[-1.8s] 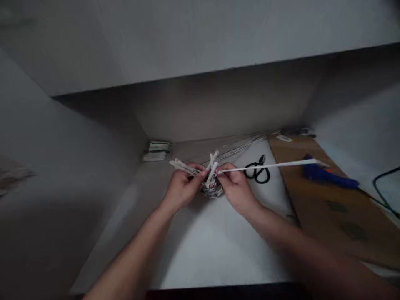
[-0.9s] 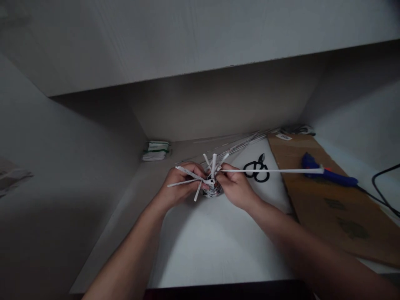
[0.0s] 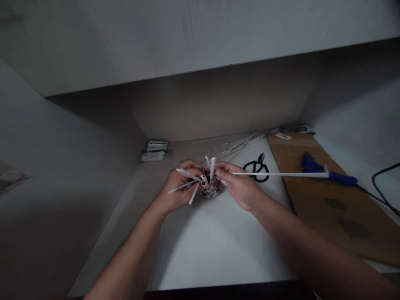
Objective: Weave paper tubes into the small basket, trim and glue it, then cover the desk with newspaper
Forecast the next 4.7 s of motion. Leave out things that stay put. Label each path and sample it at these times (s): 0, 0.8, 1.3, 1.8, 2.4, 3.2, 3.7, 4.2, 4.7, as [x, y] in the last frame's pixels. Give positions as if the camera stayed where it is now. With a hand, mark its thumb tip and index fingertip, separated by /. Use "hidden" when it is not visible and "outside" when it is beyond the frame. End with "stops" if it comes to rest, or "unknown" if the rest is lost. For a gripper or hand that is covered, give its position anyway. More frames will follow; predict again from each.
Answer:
small woven paper-tube basket: [211, 187] [214, 191] [216, 192] [213, 192] [214, 191] [214, 193] [211, 194] stops
left hand: [210, 185]/[209, 184] [208, 183]/[212, 183] [211, 187]/[209, 182] [208, 180]/[204, 178] [210, 185]/[209, 181] [212, 185]/[214, 183] [208, 181]/[212, 182] [209, 178]/[207, 179] [207, 182]/[205, 174]
right hand: [214, 169]/[209, 171] [214, 171]/[211, 170] [214, 169]/[216, 172] [216, 167]/[222, 179] [220, 165]/[218, 169] [218, 168]/[220, 166] [215, 171]/[215, 169] [213, 175]/[211, 170] [210, 178]/[210, 176]

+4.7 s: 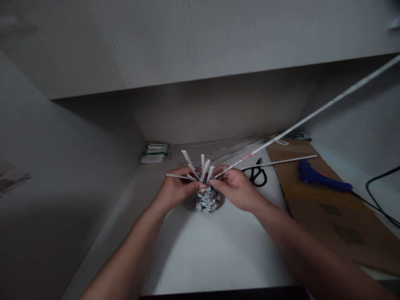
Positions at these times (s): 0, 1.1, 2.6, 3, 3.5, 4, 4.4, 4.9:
small woven paper-tube basket: [208, 199] [206, 179] [218, 191] [217, 194] stops
left hand: [206, 186]/[203, 178] [207, 190]/[211, 192] [209, 187]/[203, 188] [211, 191]/[212, 191] [210, 192]/[212, 190] [215, 193]/[215, 197] [213, 191]/[211, 193] [209, 186]/[207, 188]
right hand: [209, 182]/[209, 180] [214, 172]/[210, 174] [219, 165]/[216, 170] [217, 170]/[222, 179] [217, 171]/[215, 173] [220, 162]/[220, 175] [215, 179]/[214, 178] [215, 180]/[212, 181]

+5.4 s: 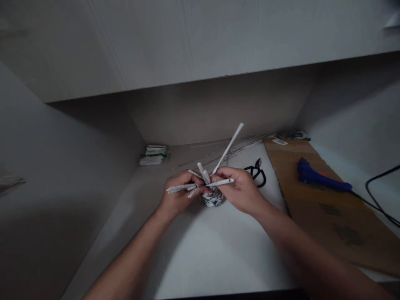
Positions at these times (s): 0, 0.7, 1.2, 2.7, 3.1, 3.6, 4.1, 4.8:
small woven paper-tube basket: [212, 195] [212, 196] [210, 196] [216, 195] [215, 198] [216, 198] [213, 196] [211, 186]
left hand: [207, 187]/[203, 187] [207, 196]/[206, 179] [207, 194]/[201, 193] [206, 190]/[204, 189] [209, 193]/[197, 194] [209, 193]/[208, 197] [207, 190]/[204, 191] [206, 192]/[211, 193]
right hand: [210, 177]/[211, 185] [211, 179]/[213, 182] [208, 179]/[214, 181] [211, 176]/[220, 178] [214, 175]/[220, 177] [213, 179]/[224, 186] [218, 185]/[208, 184] [216, 187]/[215, 185]

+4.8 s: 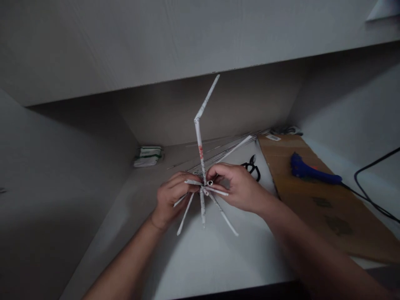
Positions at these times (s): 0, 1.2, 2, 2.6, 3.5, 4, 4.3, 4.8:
small woven paper-tube basket: [204, 185] [203, 184] [193, 195] [195, 195] [201, 197] [202, 202] [204, 203] [211, 200]
left hand: [199, 192]/[204, 193] [199, 193]/[205, 195] [194, 183]/[193, 185] [197, 177]/[189, 177] [198, 181]/[193, 184] [200, 193]/[198, 191] [202, 194]/[204, 196] [206, 199]/[212, 198]
right hand: [209, 186]/[208, 184] [202, 179]/[209, 175] [199, 182]/[201, 177] [205, 174]/[205, 177] [205, 176]/[207, 174] [202, 182]/[207, 182] [215, 160]/[213, 166] [205, 174]/[206, 181]

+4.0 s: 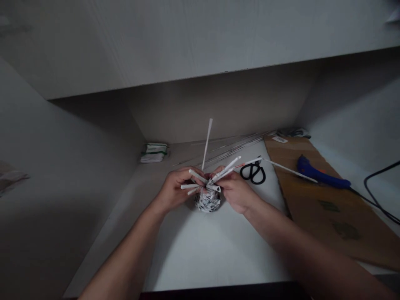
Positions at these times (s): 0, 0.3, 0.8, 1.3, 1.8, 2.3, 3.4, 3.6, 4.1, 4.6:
small woven paper-tube basket: [208, 198] [210, 199] [217, 197] [215, 200] [213, 192] [213, 191] [207, 194] stops
left hand: [206, 189]/[205, 188] [209, 191]/[210, 193] [213, 195]/[219, 195] [212, 189]/[210, 191] [207, 186]/[208, 187] [208, 188]/[209, 187] [206, 188]/[207, 190] [207, 188]/[209, 191] [208, 190]/[210, 192] [203, 180]/[202, 182]
right hand: [209, 179]/[214, 180] [222, 158]/[220, 165] [212, 172]/[212, 179] [213, 177]/[218, 182] [213, 175]/[216, 177] [214, 176]/[215, 179] [210, 180]/[207, 175] [211, 175]/[210, 173] [211, 169]/[210, 177] [210, 174]/[222, 175]

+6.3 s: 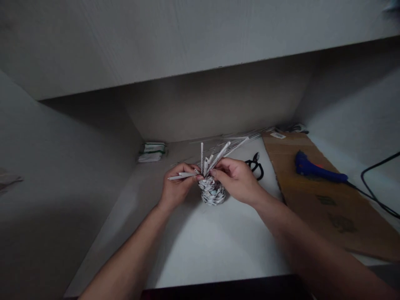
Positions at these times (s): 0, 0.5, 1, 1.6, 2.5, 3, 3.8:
small woven paper-tube basket: [212, 190] [211, 192] [205, 192] [205, 194] stops
left hand: [204, 176]/[194, 178] [202, 175]/[193, 177] [201, 174]/[193, 177] [205, 182]/[205, 173] [204, 180]/[199, 178] [202, 178]/[200, 177] [206, 185]/[203, 185]
right hand: [210, 171]/[208, 172] [211, 172]/[209, 171] [208, 175]/[206, 172] [207, 176]/[205, 172] [206, 184]/[205, 179] [208, 179]/[211, 177] [206, 174]/[211, 171]

